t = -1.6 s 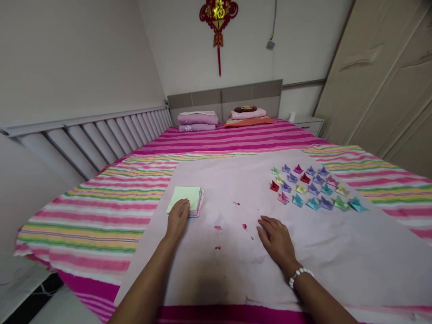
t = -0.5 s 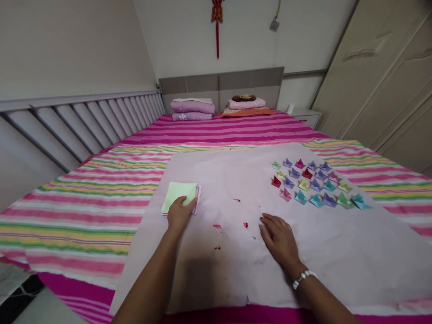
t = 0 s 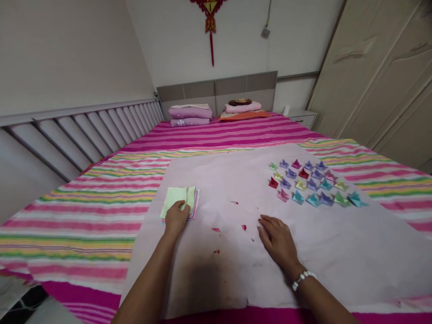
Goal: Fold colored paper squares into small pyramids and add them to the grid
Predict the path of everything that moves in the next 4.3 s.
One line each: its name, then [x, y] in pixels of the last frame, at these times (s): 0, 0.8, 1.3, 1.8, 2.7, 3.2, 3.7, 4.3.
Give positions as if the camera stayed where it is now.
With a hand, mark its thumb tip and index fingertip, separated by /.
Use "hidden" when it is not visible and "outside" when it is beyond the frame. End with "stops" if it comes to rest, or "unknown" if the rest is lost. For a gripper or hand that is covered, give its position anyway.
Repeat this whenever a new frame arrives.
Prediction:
light green paper square: [176, 201] [177, 210] [219, 250] [250, 239] [230, 265] [218, 256] [231, 264] [231, 275]
left hand: [188, 205]/[187, 202] [163, 213]/[167, 205] [200, 241]/[209, 231] [206, 245]/[205, 236] [222, 261]/[216, 242] [210, 242]/[211, 236] [222, 264]/[222, 254] [221, 282]/[221, 261]
right hand: [260, 227]/[258, 221] [260, 226]/[257, 221] [242, 237]/[230, 241] [253, 236]/[249, 230] [249, 261]/[243, 251] [262, 252]/[262, 239] [248, 259]/[246, 254] [254, 282]/[254, 267]

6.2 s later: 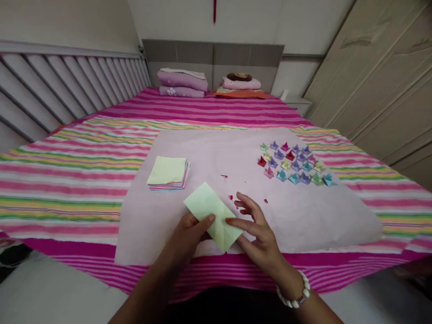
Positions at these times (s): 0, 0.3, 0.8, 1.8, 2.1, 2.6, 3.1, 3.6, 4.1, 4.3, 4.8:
light green paper square: [213, 216] [212, 215] [216, 203] [220, 212] [221, 218] [217, 216] [219, 222] [219, 222] [219, 227] [219, 228] [212, 221]
left hand: [218, 213]/[222, 213] [215, 215]/[220, 212] [224, 230]/[226, 210] [219, 217]/[221, 221] [216, 214]/[217, 211] [210, 220]/[205, 211] [213, 219]/[214, 208] [209, 212]/[211, 210] [214, 217]/[212, 223] [212, 216]/[211, 226] [209, 208]/[215, 226]
right hand: [237, 229]/[227, 221] [234, 231]/[226, 227] [230, 219]/[232, 226] [225, 218]/[226, 217] [224, 220]/[227, 221] [221, 220]/[223, 222] [218, 222]/[221, 224] [214, 219]/[219, 209] [217, 207]/[222, 217] [224, 202]/[229, 212] [221, 215]/[218, 226]

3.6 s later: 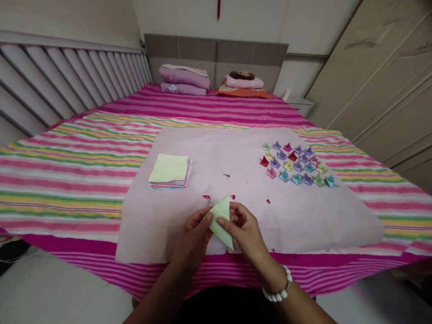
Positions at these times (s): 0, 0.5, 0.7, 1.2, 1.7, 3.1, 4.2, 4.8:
light green paper square: [222, 221] [222, 227] [223, 228] [215, 221] [220, 226] [219, 220] [227, 204] [222, 208]
left hand: [213, 212]/[214, 209] [217, 217]/[215, 222] [215, 216]/[213, 225] [212, 208]/[219, 225] [218, 213]/[220, 232] [213, 220]/[216, 201] [220, 214]/[223, 209] [224, 208]/[223, 220]
right hand: [218, 219]/[223, 209] [221, 207]/[226, 217] [228, 202]/[232, 211] [225, 214]/[222, 225] [228, 210]/[227, 221] [220, 217]/[216, 214] [227, 216]/[226, 211] [217, 222]/[219, 226]

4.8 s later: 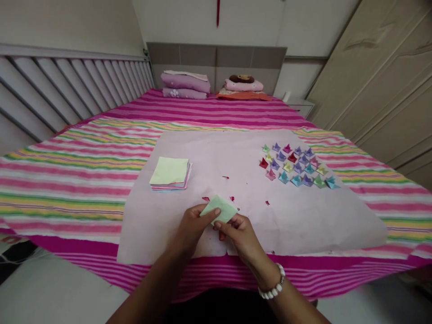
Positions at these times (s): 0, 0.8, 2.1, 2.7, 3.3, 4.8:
light green paper square: [219, 210] [222, 213] [222, 213] [222, 215] [222, 213] [222, 219]
left hand: [221, 209]/[221, 221] [221, 219]/[213, 198] [213, 219]/[208, 202] [212, 220]/[216, 213] [211, 220]/[218, 214] [210, 227]/[224, 219]
right hand: [215, 223]/[217, 227] [227, 215]/[232, 220] [231, 220]/[232, 203] [231, 224]/[232, 218] [231, 226]/[229, 226] [226, 221]/[229, 218]

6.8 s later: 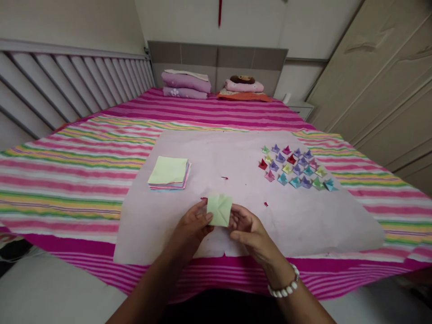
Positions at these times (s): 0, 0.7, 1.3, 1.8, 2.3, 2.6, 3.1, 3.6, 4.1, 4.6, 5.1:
light green paper square: [219, 210] [220, 215] [220, 221] [220, 226] [219, 225] [221, 219] [222, 215] [224, 223] [225, 221] [227, 217] [227, 197]
left hand: [215, 213]/[212, 200] [208, 207]/[220, 214] [215, 219]/[220, 217] [216, 219]/[212, 225] [222, 222]/[210, 211] [224, 224]/[222, 225] [222, 220]/[218, 230] [217, 219]/[214, 229] [218, 218]/[214, 227] [222, 214]/[218, 222] [231, 200]/[229, 195]
right hand: [230, 234]/[226, 208] [226, 217]/[231, 219] [225, 220]/[226, 217] [231, 228]/[226, 225] [223, 223]/[223, 221] [225, 215]/[226, 221] [226, 212]/[228, 218] [228, 211]/[228, 221] [229, 212]/[230, 219] [228, 215]/[227, 210] [230, 202]/[227, 200]

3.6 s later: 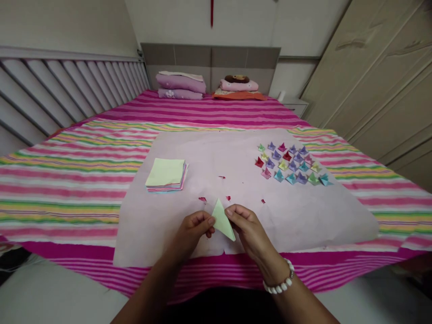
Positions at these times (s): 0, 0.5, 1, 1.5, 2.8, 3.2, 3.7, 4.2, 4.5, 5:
light green paper square: [221, 221] [222, 220] [225, 215] [224, 196] [224, 208] [224, 210] [225, 206] [221, 215] [218, 213] [220, 206]
left hand: [215, 218]/[212, 228] [216, 217]/[212, 226] [220, 213]/[216, 221] [228, 199]/[226, 194] [221, 208]/[224, 199] [218, 205]/[222, 202] [221, 218]/[223, 207] [222, 204]/[223, 211] [219, 201]/[216, 212] [222, 207]/[221, 216]
right hand: [225, 210]/[226, 219] [226, 210]/[227, 217] [225, 213]/[224, 209] [227, 201]/[224, 199] [231, 207]/[223, 201] [224, 206]/[223, 202] [225, 214]/[221, 210] [217, 220]/[220, 223] [215, 220]/[216, 230] [219, 215]/[218, 226]

